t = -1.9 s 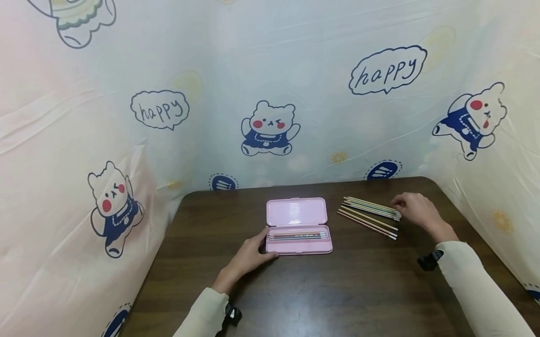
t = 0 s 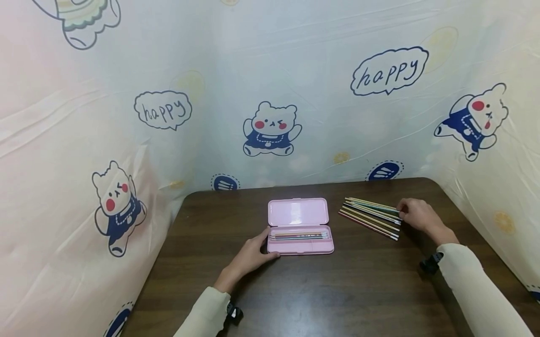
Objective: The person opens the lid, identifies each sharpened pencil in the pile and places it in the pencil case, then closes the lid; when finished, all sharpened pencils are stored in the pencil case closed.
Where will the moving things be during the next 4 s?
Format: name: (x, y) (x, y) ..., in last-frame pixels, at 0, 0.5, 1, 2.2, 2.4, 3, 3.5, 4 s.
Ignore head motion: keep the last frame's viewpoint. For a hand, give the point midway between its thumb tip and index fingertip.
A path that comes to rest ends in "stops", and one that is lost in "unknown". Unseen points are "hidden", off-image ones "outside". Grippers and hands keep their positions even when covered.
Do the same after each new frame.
light blue pencil: (375, 206) (375, 205) (375, 201) (331, 195) (323, 196) (306, 203) (301, 214) (298, 227)
right hand: (393, 213) (391, 211) (391, 206) (349, 199) (341, 199) (322, 203) (315, 213) (311, 225)

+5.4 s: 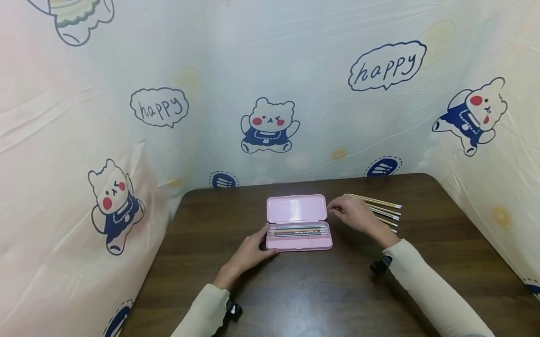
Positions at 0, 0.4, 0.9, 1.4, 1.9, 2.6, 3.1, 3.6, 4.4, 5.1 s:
pale yellow pencil: (370, 203) (370, 203) (370, 203) (370, 203) (370, 203) (369, 201) (365, 199) (342, 192) (312, 195) (299, 213)
right hand: (322, 211) (351, 199) (378, 204) (386, 215) (383, 215) (383, 212) (378, 203) (356, 197) (327, 198) (309, 213)

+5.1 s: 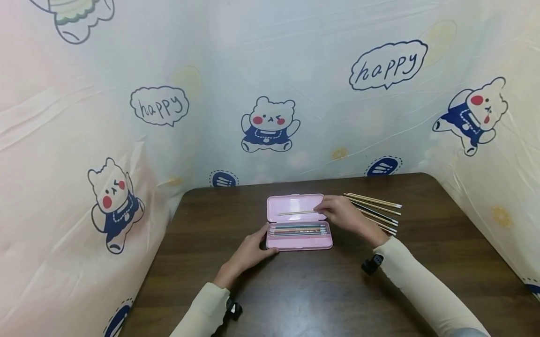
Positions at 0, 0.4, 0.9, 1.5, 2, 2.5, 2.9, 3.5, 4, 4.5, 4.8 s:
pale yellow pencil: (300, 213) (298, 223) (298, 227) (298, 229) hidden hidden hidden hidden hidden hidden hidden
right hand: (310, 212) (307, 221) (305, 225) (308, 224) (338, 198) (374, 191) (384, 196) (386, 203) stops

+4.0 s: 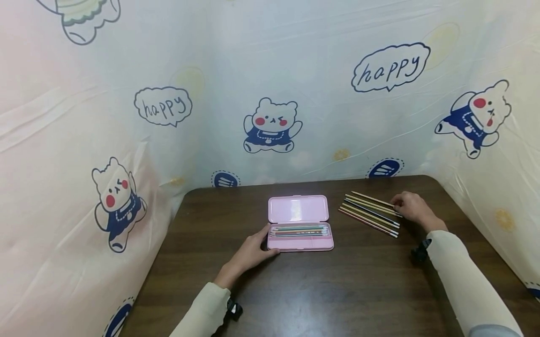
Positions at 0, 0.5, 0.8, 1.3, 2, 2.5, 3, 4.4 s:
yellow pencil: (375, 199) (375, 199) (375, 198) (364, 190) (333, 189) (313, 199) (302, 218) (299, 232)
right hand: (387, 206) (387, 205) (388, 203) (379, 195) (351, 193) (330, 201) (317, 216) (308, 228)

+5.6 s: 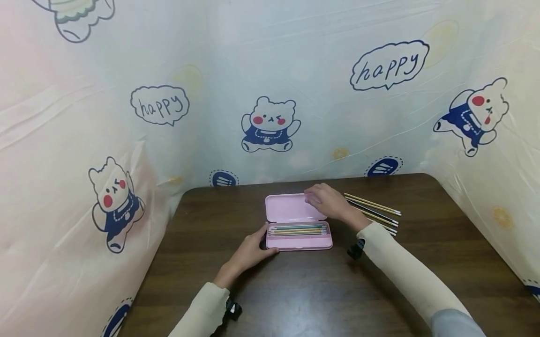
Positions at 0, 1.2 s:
pink pencil case: (298, 223) (299, 235)
right hand: (297, 198) (281, 245)

